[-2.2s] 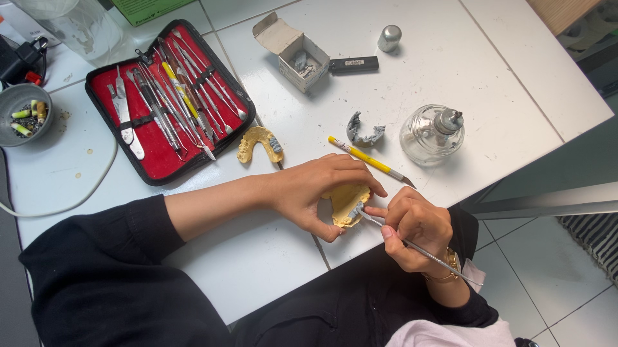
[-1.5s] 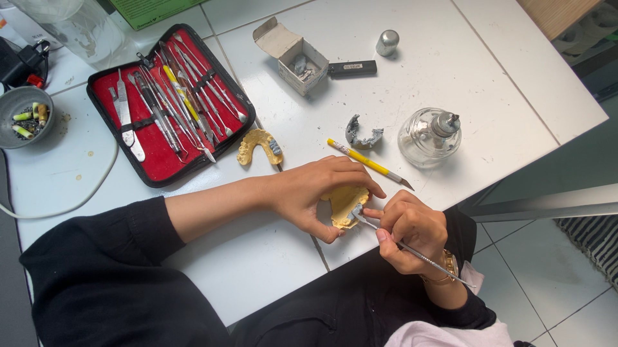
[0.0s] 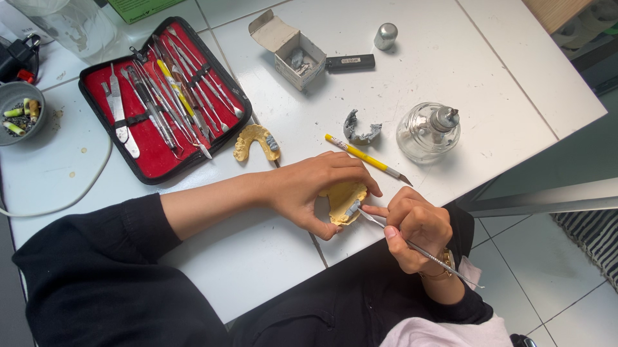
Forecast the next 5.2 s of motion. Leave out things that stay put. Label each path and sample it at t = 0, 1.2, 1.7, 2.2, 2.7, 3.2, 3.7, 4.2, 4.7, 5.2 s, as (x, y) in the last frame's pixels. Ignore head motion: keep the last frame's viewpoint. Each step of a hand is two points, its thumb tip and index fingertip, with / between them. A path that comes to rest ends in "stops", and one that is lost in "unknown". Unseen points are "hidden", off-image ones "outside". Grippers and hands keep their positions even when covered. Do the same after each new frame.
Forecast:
metal wax carving tool: (421, 251) (419, 251) (422, 253) (421, 253) (424, 252) (424, 252) (424, 250) (422, 247) (420, 240) (416, 229)
right hand: (390, 224)/(402, 235) (389, 224)/(405, 236) (391, 225)/(405, 237) (391, 225)/(405, 237) (393, 224)/(407, 238) (395, 224)/(407, 236) (392, 221)/(404, 232) (389, 220)/(404, 232) (391, 218)/(403, 224) (386, 210)/(404, 211)

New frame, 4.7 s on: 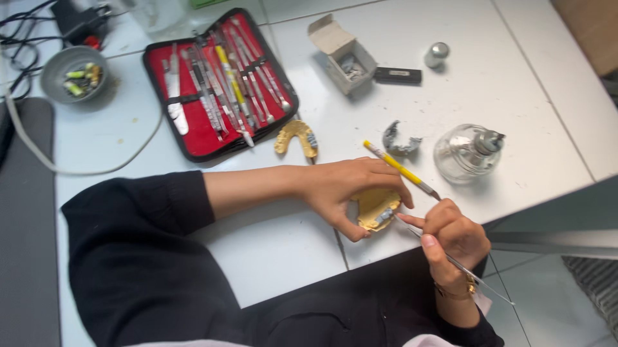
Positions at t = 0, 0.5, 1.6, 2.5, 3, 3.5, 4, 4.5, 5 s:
metal wax carving tool: (454, 260) (451, 249) (474, 245) (530, 196) (526, 190) (529, 184) (536, 189) (524, 181) (522, 184)
left hand: (359, 235)/(406, 206) (366, 233)/(411, 204) (370, 239)/(417, 208) (373, 241)/(420, 210) (372, 242)/(419, 209) (372, 243)/(418, 210) (373, 242)/(420, 210) (366, 234)/(412, 204) (362, 236)/(406, 204)
right hand: (426, 234)/(438, 242) (422, 226)/(441, 230) (449, 219)/(473, 224) (514, 173)/(535, 181) (507, 167)/(531, 178) (506, 162)/(532, 171) (517, 156)/(540, 167) (505, 154)/(530, 165) (504, 157)/(525, 171)

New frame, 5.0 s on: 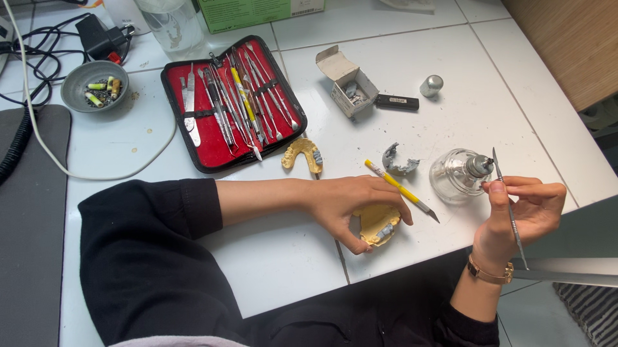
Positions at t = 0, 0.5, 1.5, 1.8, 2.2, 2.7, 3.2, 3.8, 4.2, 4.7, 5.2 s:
left hand: (362, 251)/(404, 223) (363, 251)/(406, 224) (362, 258)/(405, 231) (364, 256)/(407, 228) (362, 264)/(415, 211) (387, 196)/(414, 160) (388, 195)/(415, 159) (381, 178)/(402, 132) (363, 170)/(356, 174) (347, 177)/(346, 172) (349, 117)/(356, 144)

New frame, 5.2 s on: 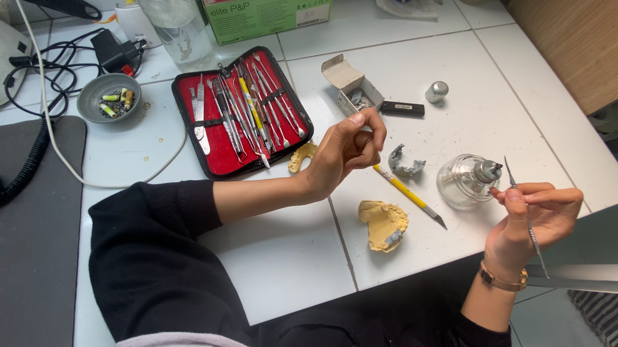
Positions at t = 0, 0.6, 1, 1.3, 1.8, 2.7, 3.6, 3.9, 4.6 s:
metal wax carving tool: (526, 217) (529, 224) (530, 226) (527, 225) (527, 218) (527, 218) (529, 222) (525, 251) (472, 255)
left hand: (357, 126)/(364, 151) (381, 143)/(363, 184) (376, 136)/(360, 179) (379, 145)/(364, 180) (417, 201)/(450, 137) (379, 179)/(400, 134) (379, 259)/(406, 227) (373, 261)/(409, 228) (371, 263)/(392, 226)
right hand: (511, 192)/(529, 204) (513, 196)/(530, 211) (512, 195)/(530, 211) (510, 196)/(529, 209) (511, 192)/(530, 205) (512, 191)/(530, 202) (515, 195)/(530, 207) (512, 218)/(535, 228) (451, 228)/(469, 235)

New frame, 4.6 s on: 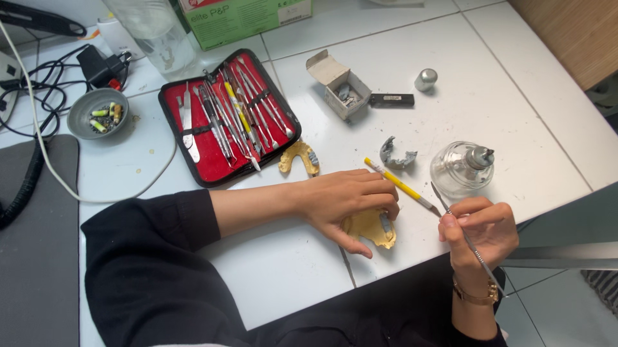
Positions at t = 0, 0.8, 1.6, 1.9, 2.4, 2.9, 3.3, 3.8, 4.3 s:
yellow full-palate dental cast with blue wax: (371, 225) (374, 226) (371, 216) (370, 218) (370, 212) stops
metal wax carving tool: (469, 241) (515, 207) (443, 256) (442, 255) (443, 257) (438, 256) (436, 257) stops
left hand: (366, 256)/(385, 217) (371, 258)/(390, 219) (369, 237)/(389, 207) (352, 255)/(390, 210) (361, 229)/(393, 199) (361, 215)/(391, 202) stops
right hand: (446, 215)/(465, 221) (495, 183)/(519, 194) (417, 229)/(429, 237) (416, 229)/(427, 239) (417, 230)/(427, 239) (415, 233)/(426, 242) (409, 233)/(422, 244) (410, 232)/(423, 248) (408, 237)/(426, 253)

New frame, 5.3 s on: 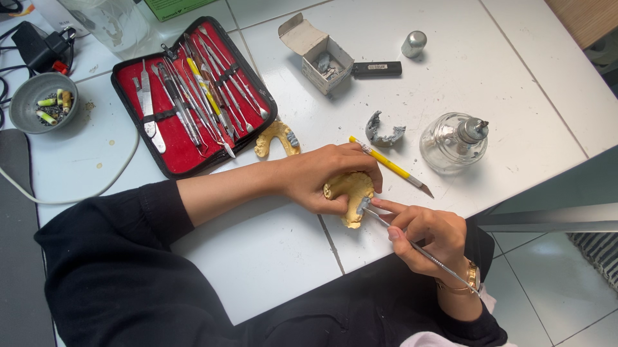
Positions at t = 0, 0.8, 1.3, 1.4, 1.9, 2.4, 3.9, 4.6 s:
yellow full-palate dental cast with blue wax: (352, 197) (353, 198) (354, 197) (354, 197) (354, 200) (365, 213) (360, 216) (354, 222)
metal wax carving tool: (423, 251) (423, 253) (426, 254) (427, 255) (428, 256) (442, 275) (513, 186) (510, 186)
left hand: (341, 203)/(374, 189) (342, 205)/(374, 191) (344, 205)/(375, 189) (343, 204)/(376, 190) (343, 209)/(377, 193) (359, 224)/(389, 207) (368, 201)/(377, 197) (365, 196)/(371, 198)
right hand: (392, 225)/(408, 239) (389, 228)/(406, 240) (391, 228)/(409, 241) (394, 227)/(408, 241) (401, 226)/(415, 244) (411, 243)/(428, 260) (531, 182)/(539, 191) (512, 181)/(529, 187)

